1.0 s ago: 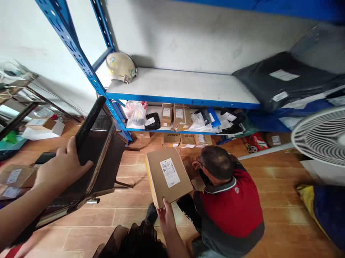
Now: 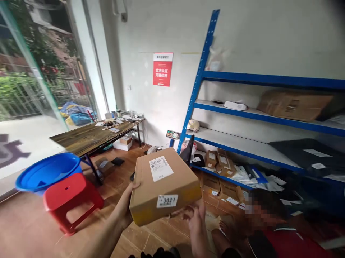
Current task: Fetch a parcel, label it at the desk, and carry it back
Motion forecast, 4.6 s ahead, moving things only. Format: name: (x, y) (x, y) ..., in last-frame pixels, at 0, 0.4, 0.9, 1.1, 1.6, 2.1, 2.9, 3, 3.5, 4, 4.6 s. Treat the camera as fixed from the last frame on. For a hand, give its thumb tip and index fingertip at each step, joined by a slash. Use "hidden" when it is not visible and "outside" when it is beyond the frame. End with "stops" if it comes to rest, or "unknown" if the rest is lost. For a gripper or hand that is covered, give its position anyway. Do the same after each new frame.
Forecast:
brown cardboard parcel: (163, 184) (117, 188) (107, 162) (109, 148) (111, 133) (104, 123) (107, 125) (106, 121) (111, 121) (109, 126) (105, 124)
left hand: (140, 185)/(148, 188) (95, 194)/(107, 199) (87, 173)/(96, 174) (92, 158)/(99, 159) (96, 138)/(98, 140) (92, 127)/(97, 130) (98, 127)/(104, 129) (100, 127)/(105, 129) (106, 126)/(111, 128) (103, 129)/(108, 130) (100, 129)/(107, 131)
right hand: (192, 208)/(192, 195) (145, 186)/(152, 168) (131, 159)/(130, 160) (132, 149)/(130, 155) (130, 140)/(129, 142) (119, 128)/(121, 130) (114, 120)/(114, 117) (111, 119)/(108, 116) (113, 119)/(113, 119) (114, 115)/(114, 115) (106, 121)/(106, 121)

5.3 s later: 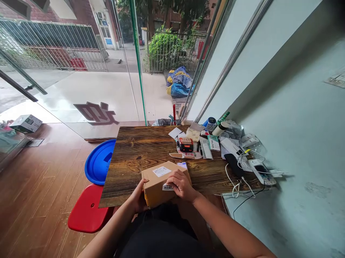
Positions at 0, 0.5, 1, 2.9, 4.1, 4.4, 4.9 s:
brown cardboard parcel: (161, 182) (157, 178) (153, 173) (149, 173) stops
smartphone: (183, 166) (183, 166) (183, 172) (171, 187) (171, 190) (178, 185) (180, 187)
left hand: (149, 179)/(159, 188) (146, 179)/(154, 186) (144, 182)/(142, 177) (107, 180)/(118, 166) unknown
right hand: (168, 183)/(167, 185) (155, 187)/(162, 168) (181, 180)/(191, 173) (174, 186)/(169, 182) (172, 191)/(171, 181) (182, 176)/(177, 178) (183, 180)/(178, 177)

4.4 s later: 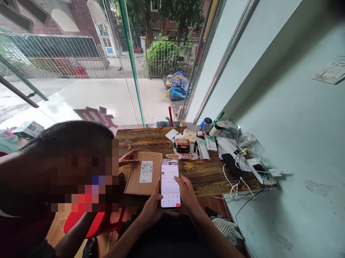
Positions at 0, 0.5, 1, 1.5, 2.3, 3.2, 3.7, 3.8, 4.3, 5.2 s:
smartphone: (170, 184) (177, 187) (179, 185) (176, 183) (170, 184) stops
right hand: (173, 175)/(169, 177) (175, 178)/(171, 176) (180, 179)/(172, 176) (180, 185)/(170, 178) (170, 181)/(166, 177) (172, 185)/(164, 178) (171, 187)/(162, 179) (170, 188)/(162, 179) (169, 197)/(162, 177) (175, 185)/(166, 175)

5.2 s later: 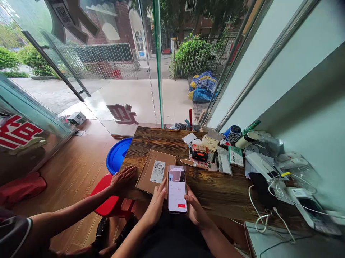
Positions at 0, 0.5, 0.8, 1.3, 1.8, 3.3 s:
brown cardboard parcel: (156, 173) (156, 170) (156, 168) (156, 164) stops
smartphone: (177, 190) (161, 201) (156, 186) (156, 184) (155, 185) (167, 185)
right hand: (184, 194)/(177, 180) (169, 192)/(159, 190) (164, 180)/(157, 177) (165, 178)/(156, 176) (164, 178)/(157, 178) (168, 201)/(170, 178)

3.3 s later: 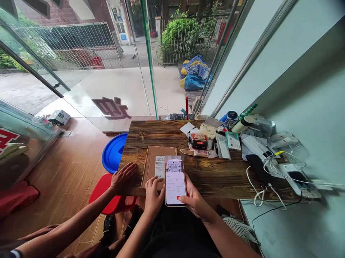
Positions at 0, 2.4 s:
smartphone: (175, 181) (198, 180)
left hand: (163, 187)/(163, 182) (180, 162)/(180, 161)
right hand: (178, 198)/(176, 173) (200, 175)/(196, 177)

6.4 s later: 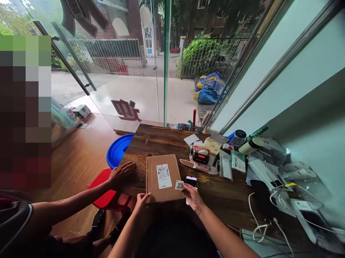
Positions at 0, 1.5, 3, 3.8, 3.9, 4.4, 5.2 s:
brown cardboard parcel: hidden (161, 178) hidden (160, 163) stops
small white number label: (180, 185) (168, 182) (167, 177) (165, 168) stops
right hand: (182, 183)/(183, 183) (169, 180)/(177, 178) (171, 176)/(170, 179) (169, 168)/(170, 173) (169, 168)/(170, 172) (169, 167)/(171, 168) (165, 166)/(164, 165)

